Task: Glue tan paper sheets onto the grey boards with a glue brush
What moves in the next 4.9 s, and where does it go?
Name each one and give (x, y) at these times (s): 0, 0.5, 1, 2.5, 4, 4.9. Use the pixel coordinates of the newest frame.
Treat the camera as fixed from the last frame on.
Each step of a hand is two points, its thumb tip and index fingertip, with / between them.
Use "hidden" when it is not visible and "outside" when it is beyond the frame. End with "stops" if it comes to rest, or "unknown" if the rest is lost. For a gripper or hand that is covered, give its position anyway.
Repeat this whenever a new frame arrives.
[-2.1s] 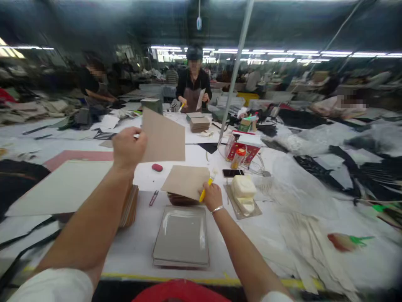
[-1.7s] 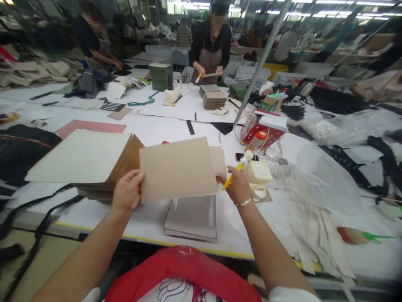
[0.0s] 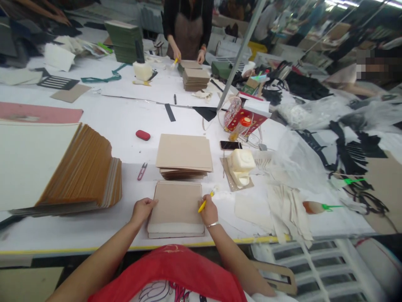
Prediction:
yellow glue brush: (205, 204) (204, 204) (202, 201) (233, 209) (217, 202) (200, 192)
pale narrow strip: hidden hidden hidden hidden (183, 209) (180, 186)
left hand: (157, 201)/(154, 206) (157, 200)/(153, 206) (157, 200)/(152, 205) (169, 223)/(170, 209) (173, 216)/(171, 215) (162, 185)/(158, 190)
right hand: (201, 202)/(202, 200) (201, 202)/(202, 199) (200, 202)/(201, 198) (228, 206)/(225, 202) (206, 200)/(213, 196) (196, 189)/(198, 186)

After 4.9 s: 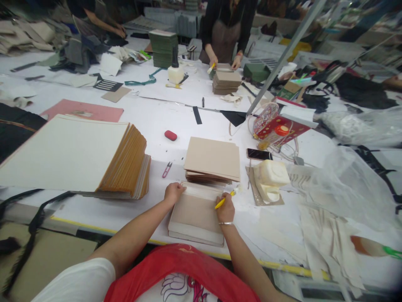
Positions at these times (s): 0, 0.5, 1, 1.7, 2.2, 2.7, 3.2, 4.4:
yellow glue brush: (223, 201) (246, 212) (219, 234) (227, 221) (191, 211) (223, 197) (245, 249) (263, 218)
tan paper sheet: (213, 158) (213, 158) (213, 158) (213, 158) (213, 158) (213, 158) (213, 158) (229, 163)
grey board: (68, 152) (68, 152) (100, 224) (200, 223) (202, 235) stops
pale narrow strip: (202, 191) (196, 202) (196, 202) hidden hidden hidden hidden hidden
left hand: (185, 187)/(181, 191) (115, 203)/(97, 187) (135, 262)/(153, 247) (197, 241)/(201, 234) (197, 240)/(200, 231) (195, 237)/(200, 232) (195, 240)/(202, 235) (221, 183)/(218, 174)
right hand: (219, 197)/(221, 195) (235, 207)/(242, 203) (205, 239)/(208, 227) (223, 219)/(226, 214) (185, 211)/(183, 212) (216, 192)/(214, 194) (241, 246)/(235, 246) (255, 213)/(254, 210)

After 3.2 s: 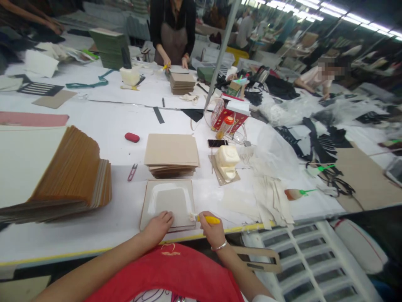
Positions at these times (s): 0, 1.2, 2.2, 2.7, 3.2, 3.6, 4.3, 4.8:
yellow glue brush: (207, 219) (213, 187) (196, 199) (196, 198) (196, 197) (194, 196) (168, 184) (219, 201)
tan paper sheet: (171, 149) (179, 148) (170, 201) (169, 201) (170, 200) (170, 201) (171, 205) (171, 205)
left hand: (167, 228)/(175, 223) (162, 159)/(161, 155) (145, 207)/(144, 215) (146, 207)/(144, 214) (148, 207)/(144, 215) (146, 207)/(143, 214) (149, 212)/(157, 204) (155, 213)/(159, 206)
right hand: (203, 217)/(200, 220) (205, 185)/(206, 184) (191, 197)/(194, 196) (192, 196)/(194, 195) (193, 197)/(195, 194) (190, 197)/(193, 193) (161, 182)/(160, 185) (214, 197)/(213, 193)

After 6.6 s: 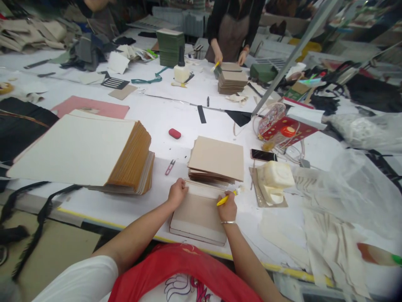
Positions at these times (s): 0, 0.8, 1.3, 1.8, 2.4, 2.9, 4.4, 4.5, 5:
yellow glue brush: (225, 199) (236, 202) (226, 201) (230, 195) (229, 210) (232, 207) (227, 200) (228, 198) (208, 206)
left hand: (187, 188)/(185, 185) (184, 188)/(182, 180) (178, 217)/(185, 210) (188, 220)/(194, 213) (217, 207)/(217, 208) (221, 200)/(221, 200) (197, 205)/(197, 190) stops
right hand: (221, 197)/(225, 193) (232, 201)/(237, 195) (219, 201)/(227, 195) (227, 194)/(229, 193) (229, 213)/(228, 205) (229, 203)/(231, 202) (226, 200)/(228, 195) (225, 201)/(227, 195) (208, 206)/(206, 197)

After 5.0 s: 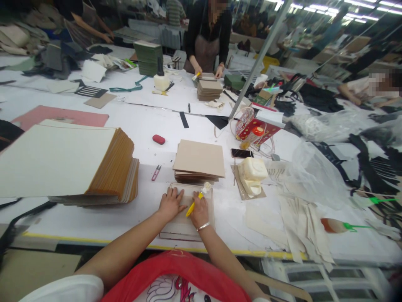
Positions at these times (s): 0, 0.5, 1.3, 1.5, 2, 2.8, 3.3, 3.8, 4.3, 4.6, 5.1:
yellow glue brush: (195, 203) (217, 205) (218, 223) (218, 217) (189, 203) (220, 198) (222, 234) (179, 223) (260, 194) (260, 203) (221, 195)
grey board: (53, 159) (53, 159) (185, 215) (189, 212) stops
left hand: (185, 204)/(183, 189) (98, 208)/(68, 194) (195, 244)/(200, 238) (190, 239)/(194, 231) (187, 236)/(191, 231) (186, 235)/(193, 227) (186, 236)/(194, 229) (186, 234)/(191, 231) (213, 181)/(217, 168) (206, 177)/(210, 169) (175, 182)/(171, 171)
right hand: (195, 204)/(193, 195) (212, 205)/(215, 197) (213, 220)/(214, 219) (213, 216)/(214, 215) (181, 202)/(180, 205) (215, 196)/(213, 195) (215, 232)/(210, 224) (174, 227)/(171, 222) (258, 191)/(252, 182) (255, 196)/(250, 193) (209, 189)/(212, 188)

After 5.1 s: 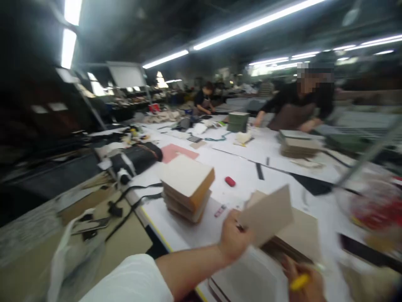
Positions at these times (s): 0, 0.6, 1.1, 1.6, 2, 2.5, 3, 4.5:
yellow glue brush: (301, 280) outside outside outside outside outside outside outside
tan paper sheet: (267, 216) (252, 287) (247, 279) (245, 271) (246, 272) (243, 269) (244, 269) (244, 276)
left hand: (247, 225)/(245, 214) (220, 264)/(217, 273) (221, 260)/(215, 267) (219, 253)/(214, 259) (220, 254)/(214, 259) (221, 256)/(214, 260) (218, 254)/(216, 250) (228, 276)/(233, 273)
right hand: (284, 260)/(288, 263) outside outside (278, 296)/(282, 301) (279, 295)/(285, 299) (281, 300)/(285, 301) (280, 296)/(291, 300) outside

